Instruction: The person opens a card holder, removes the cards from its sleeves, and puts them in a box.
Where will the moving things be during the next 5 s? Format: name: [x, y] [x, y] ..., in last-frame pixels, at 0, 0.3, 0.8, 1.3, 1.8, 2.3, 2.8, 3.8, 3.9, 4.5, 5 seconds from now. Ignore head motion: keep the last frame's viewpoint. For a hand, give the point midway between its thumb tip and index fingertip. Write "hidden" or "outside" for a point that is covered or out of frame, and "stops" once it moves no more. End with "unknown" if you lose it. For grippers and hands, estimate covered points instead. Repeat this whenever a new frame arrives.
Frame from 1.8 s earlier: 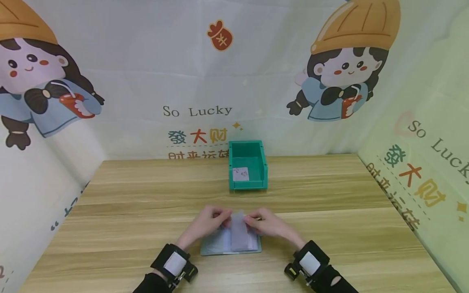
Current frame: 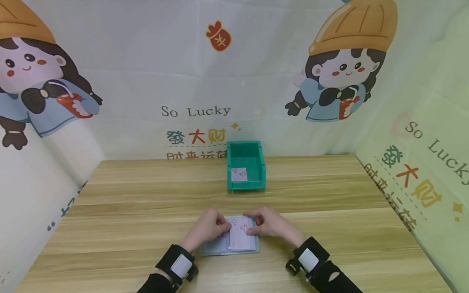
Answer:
pale pink patterned card: [241, 233] [241, 233] [241, 233] [241, 232] [240, 233] [234, 234] [230, 234] [221, 226] [224, 223] [234, 217] [240, 215]
left hand: [225, 223] [225, 224] [223, 225] [224, 227] [224, 226] [218, 226] [215, 226] [207, 220] [210, 218] [219, 213] [225, 215]

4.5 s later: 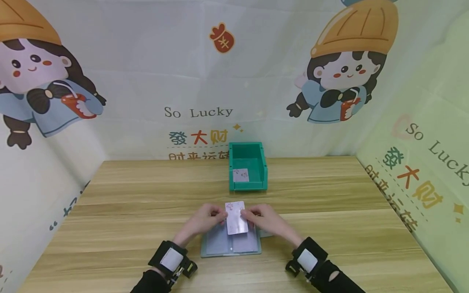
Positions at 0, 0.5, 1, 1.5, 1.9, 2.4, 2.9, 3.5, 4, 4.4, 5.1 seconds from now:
pale pink patterned card: [236, 217] [242, 215] [246, 200] [248, 180] [247, 169] [243, 168] [240, 172] stops
left hand: [221, 213] [227, 215] [231, 221] [232, 222] [232, 222] [232, 222] [231, 222] [231, 223] [231, 222] stops
right hand: [239, 214] [240, 210] [245, 197] [247, 179] [246, 168] [242, 166] [239, 169] [239, 169] [239, 170] [238, 182] [242, 211]

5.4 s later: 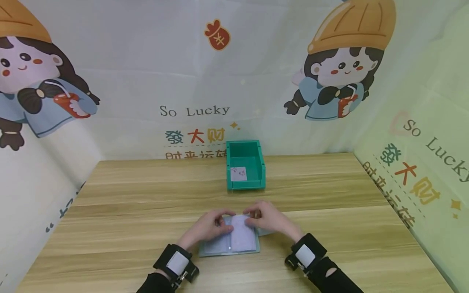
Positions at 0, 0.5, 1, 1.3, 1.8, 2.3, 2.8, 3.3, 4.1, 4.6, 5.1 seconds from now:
left hand: [229, 216] [226, 212] [224, 209] [222, 205] [214, 209] [216, 214] [224, 221] stops
right hand: [238, 212] [239, 213] [238, 216] [228, 212] [226, 214] [236, 216] stops

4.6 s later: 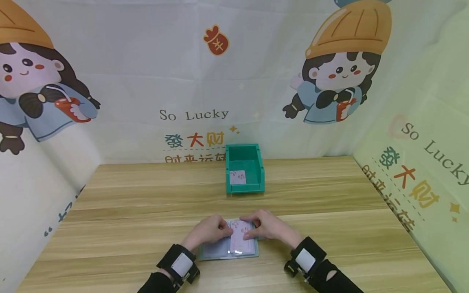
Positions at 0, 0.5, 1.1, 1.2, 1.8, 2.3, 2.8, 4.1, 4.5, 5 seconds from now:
pale pink patterned card: [242, 236] [242, 237] [240, 236] [239, 236] [232, 237] [224, 237] [225, 231] [248, 203] [247, 187] [243, 175]
left hand: [226, 228] [225, 228] [224, 228] [224, 228] [216, 228] [209, 229] [210, 225] [233, 224] stops
right hand: [235, 222] [237, 222] [238, 222] [238, 222] [239, 222] [239, 222] [239, 217] [248, 200] [246, 185] [242, 174]

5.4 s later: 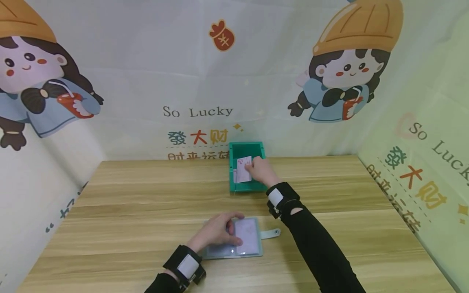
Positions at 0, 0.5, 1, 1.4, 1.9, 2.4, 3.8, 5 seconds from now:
left hand: [237, 224] [237, 225] [237, 225] [237, 225] [237, 225] [236, 224] [236, 221] [229, 217]
right hand: [242, 168] [238, 170] [239, 169] [240, 169] [240, 171] [240, 182] [242, 215] [241, 219]

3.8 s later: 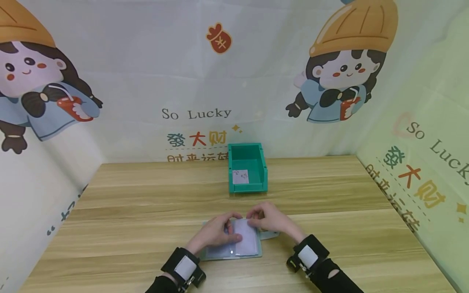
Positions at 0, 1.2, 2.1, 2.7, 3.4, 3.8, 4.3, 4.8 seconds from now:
left hand: [236, 222] [228, 218] [218, 220] [213, 218] [229, 227] stops
right hand: [241, 216] [240, 220] [234, 219] [247, 226] stops

